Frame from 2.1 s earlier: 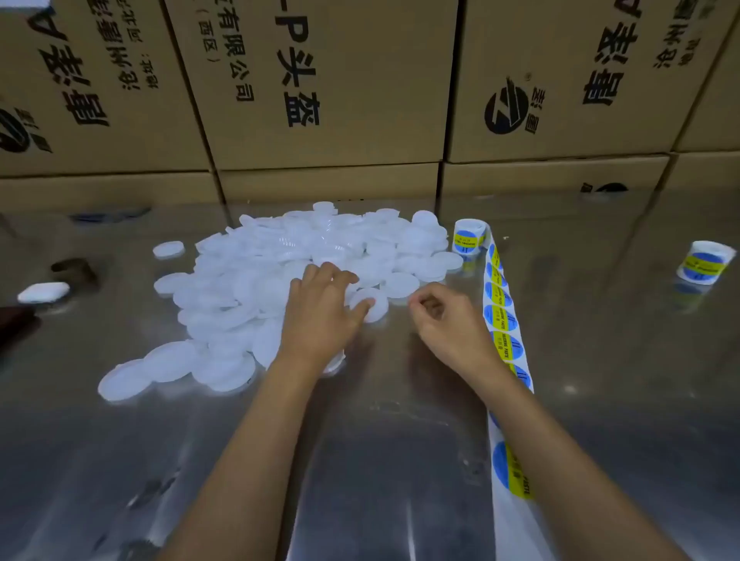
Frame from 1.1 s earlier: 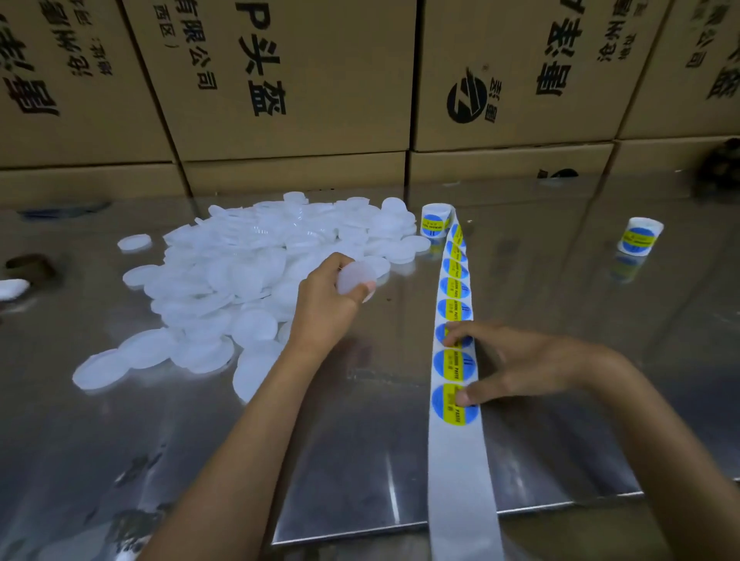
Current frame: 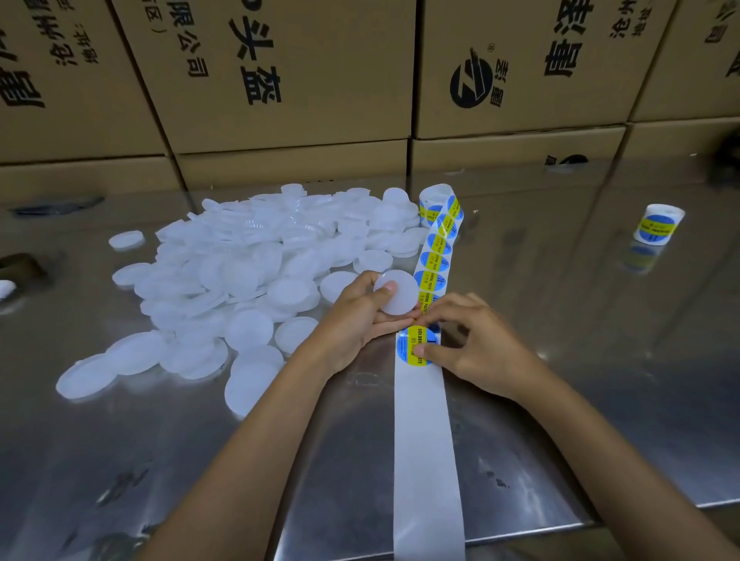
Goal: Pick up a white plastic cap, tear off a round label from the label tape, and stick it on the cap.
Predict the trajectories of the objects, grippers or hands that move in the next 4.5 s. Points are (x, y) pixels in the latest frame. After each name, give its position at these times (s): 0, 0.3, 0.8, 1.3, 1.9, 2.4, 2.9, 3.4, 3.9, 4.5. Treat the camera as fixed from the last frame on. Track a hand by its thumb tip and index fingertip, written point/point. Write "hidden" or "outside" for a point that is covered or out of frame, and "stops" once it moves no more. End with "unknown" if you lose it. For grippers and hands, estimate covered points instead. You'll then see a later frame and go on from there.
white plastic cap: (395, 291) (395, 295) (376, 282) (372, 272) (377, 271) (372, 266) (385, 267) (376, 271) (382, 275) (383, 273)
round blue and yellow label: (415, 349) (415, 349) (410, 249) (375, 263) (375, 268) (369, 262) (383, 264) (373, 270) (380, 274) (383, 272)
left hand: (392, 285)/(399, 285) (393, 290)/(404, 280) (375, 270)/(384, 258) (360, 262)/(375, 249) (365, 260)/(380, 245) (360, 261)/(371, 241) (386, 271)/(388, 248) (375, 271)/(361, 264) (390, 290)/(384, 251) (372, 267)/(376, 252)
right hand: (414, 348)/(411, 324) (418, 345)/(419, 338) (408, 255)/(414, 241) (373, 271)/(382, 256) (371, 272)/(381, 259) (364, 265)/(398, 254) (396, 246)/(403, 290) (372, 260)/(388, 294) (399, 254)/(402, 300) (397, 255)/(401, 299)

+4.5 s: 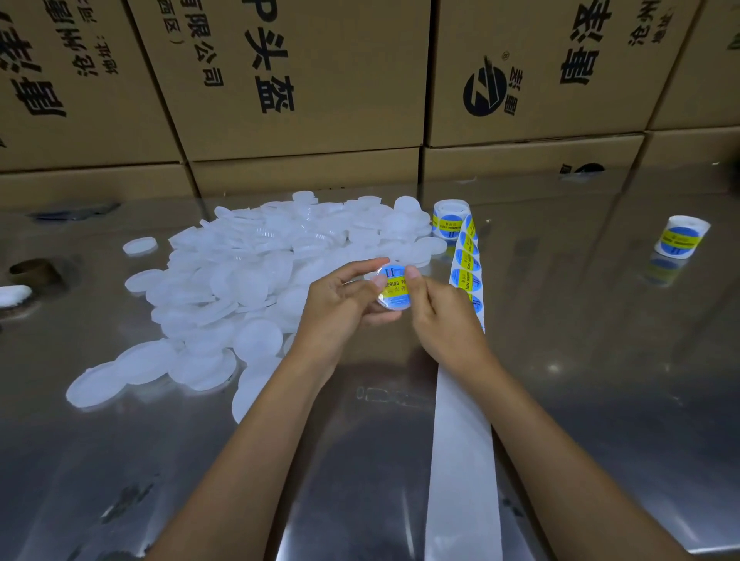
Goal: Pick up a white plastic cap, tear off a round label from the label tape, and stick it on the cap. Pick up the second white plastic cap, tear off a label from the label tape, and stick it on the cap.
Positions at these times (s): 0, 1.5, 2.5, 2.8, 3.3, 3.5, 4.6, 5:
white plastic cap: (395, 286) (520, 251) (569, 291) stops
white plastic cap: hidden hidden (373, 306) (372, 301) (392, 288) (393, 293) stops
round blue and yellow label: (395, 286) (520, 250) (569, 287) stops
round blue and yellow label: (447, 356) (447, 356) (447, 356) (447, 356) (447, 356) (447, 356) (417, 344) (420, 354)
white label tape with blue and yellow stickers: (458, 370) (458, 370) (458, 370) (458, 370) (458, 370) (462, 362) (419, 353) (417, 355)
left hand: (384, 279)/(388, 264) (377, 283)/(382, 265) (384, 307)/(378, 277) (385, 304)/(365, 263) (383, 285)/(387, 273) (384, 289)/(383, 277) (386, 295)/(400, 285) (385, 295)/(398, 286)
right hand: (409, 267)/(413, 312) (524, 257)/(496, 276) (390, 307)/(385, 297) (391, 300)/(389, 298) (411, 283)/(416, 279) (443, 334)/(445, 313) (410, 344)/(416, 328) (410, 344)/(416, 333)

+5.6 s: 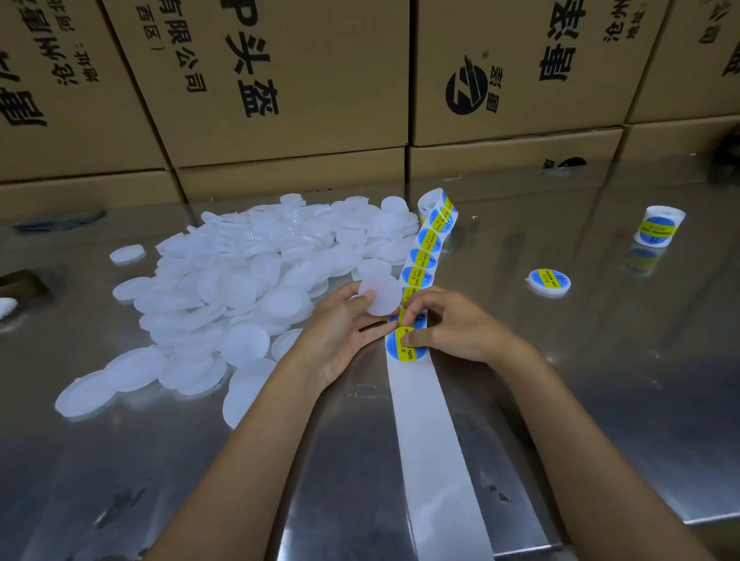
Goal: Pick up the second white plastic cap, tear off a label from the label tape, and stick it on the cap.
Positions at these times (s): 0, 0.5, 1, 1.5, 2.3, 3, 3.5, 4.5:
white plastic cap: (379, 294) (387, 298) (393, 293) (397, 292) (392, 286) (390, 298) (387, 295) (401, 312)
round blue and yellow label: (406, 344) (415, 280) (401, 286) (398, 291) (392, 285) (390, 296) (387, 295) (401, 311)
left hand: (373, 294)/(384, 286) (379, 298)/(392, 287) (377, 286)/(401, 284) (378, 288)/(402, 283) (386, 292)/(403, 289) (397, 303)/(388, 270) (378, 273)/(383, 266) (420, 321)/(413, 288)
right hand: (398, 339)/(403, 329) (418, 278)/(429, 268) (397, 293)/(412, 273) (395, 296)/(408, 277) (380, 287)/(426, 300) (406, 270)/(412, 311) (365, 312)/(403, 313) (419, 258)/(438, 307)

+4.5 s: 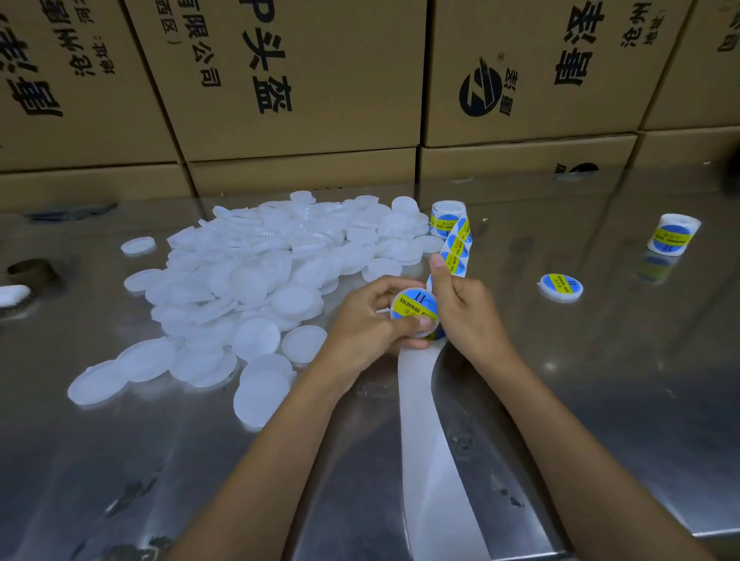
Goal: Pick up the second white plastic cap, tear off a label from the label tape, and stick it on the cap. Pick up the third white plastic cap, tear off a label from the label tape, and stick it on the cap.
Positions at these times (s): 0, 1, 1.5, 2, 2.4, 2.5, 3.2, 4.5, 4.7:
white plastic cap: (414, 312) (395, 288) (406, 290) (470, 252) (521, 283) stops
round blue and yellow label: (414, 311) (395, 288) (406, 290) (470, 251) (514, 278) (524, 285) stops
round blue and yellow label: (433, 327) (433, 327) (433, 327) (433, 327) (433, 327) (433, 327) (433, 327) (411, 346) (411, 347)
white label tape with blue and yellow stickers: (417, 360) (417, 360) (417, 360) (417, 360) (417, 360) (417, 360) (417, 360) (400, 373) (402, 374)
left hand: (432, 321)/(426, 288) (392, 280)/(394, 260) (402, 305)/(406, 261) (357, 302)/(379, 274) (357, 315)/(362, 292) (357, 315)/(365, 294) (391, 313)/(380, 297) (377, 308)/(388, 269) (378, 310)/(389, 272)
right hand: (433, 258)/(451, 308) (394, 284)/(411, 321) (413, 282)/(416, 323) (468, 266)/(447, 282) (507, 277)/(495, 277) (505, 279)/(491, 276) (402, 320)/(397, 298) (403, 331)/(412, 330) (405, 336)/(411, 323)

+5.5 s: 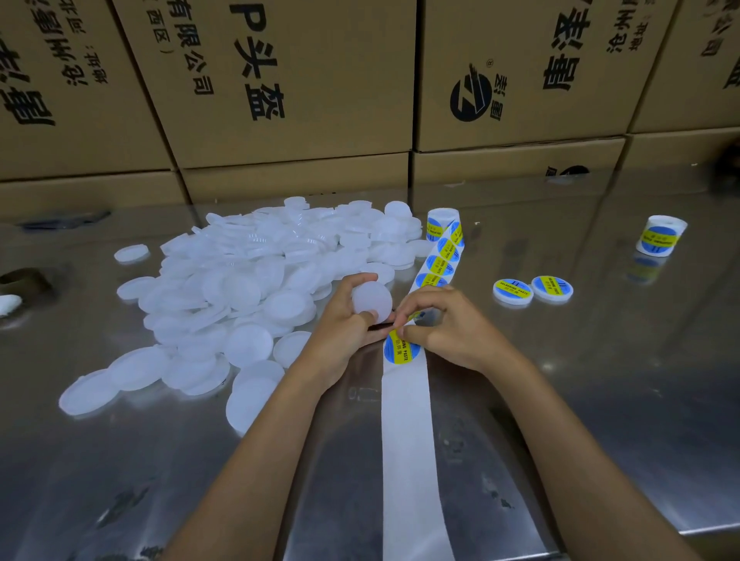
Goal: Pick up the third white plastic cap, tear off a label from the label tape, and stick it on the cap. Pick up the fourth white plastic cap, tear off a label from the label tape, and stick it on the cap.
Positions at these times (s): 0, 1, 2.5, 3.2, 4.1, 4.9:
white plastic cap: (371, 302) (395, 299) (398, 293) (395, 296) (399, 300) (477, 269)
round blue and yellow label: (401, 346) (398, 295) (398, 292) (395, 296) (399, 300) (477, 266)
left hand: (375, 316)/(381, 277) (382, 284)/(398, 270) (404, 304)/(390, 269) (385, 285)/(386, 277) (397, 304)/(399, 278) (361, 308)/(383, 279)
right hand: (400, 330)/(396, 328) (391, 299)/(401, 280) (417, 275)/(419, 300) (404, 281)/(429, 313) (412, 278)/(416, 323) (469, 271)/(452, 286)

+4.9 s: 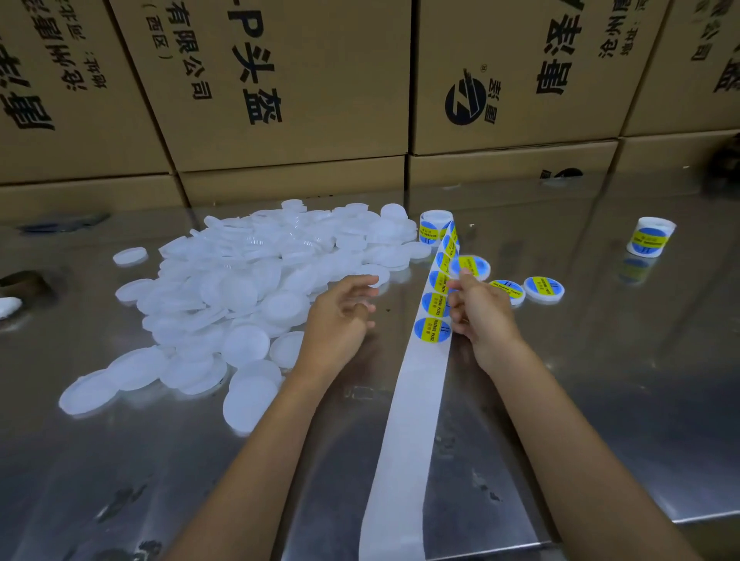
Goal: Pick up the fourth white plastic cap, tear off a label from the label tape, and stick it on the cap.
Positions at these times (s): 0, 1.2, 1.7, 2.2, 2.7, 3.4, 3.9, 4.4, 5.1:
white plastic cap: (257, 377) (355, 310) (370, 284) (386, 282) (390, 293) (411, 293) (412, 294) (403, 275) (396, 283)
round blue and yellow label: (432, 330) (421, 341) (405, 328) (403, 336) (420, 289) (419, 290) (418, 292) (410, 274) (397, 282)
white label tape with blue and yellow stickers: (425, 360) (406, 359) (405, 355) (397, 360) (401, 351) (412, 355) stops
left hand: (356, 308)/(378, 280) (346, 308)/(351, 314) (363, 283)/(357, 279) (375, 283)/(386, 276) (380, 290)/(387, 287) (395, 288)/(413, 283) (398, 286)/(414, 282) (393, 277)/(404, 271) (388, 282)/(388, 266)
right hand: (462, 272)/(445, 287) (402, 322)/(407, 298) (393, 325)/(403, 315) (393, 331)/(403, 323) (413, 286)/(426, 279) (405, 296)/(422, 279) (404, 297)/(421, 283) (395, 282)/(421, 299) (393, 280)/(411, 298)

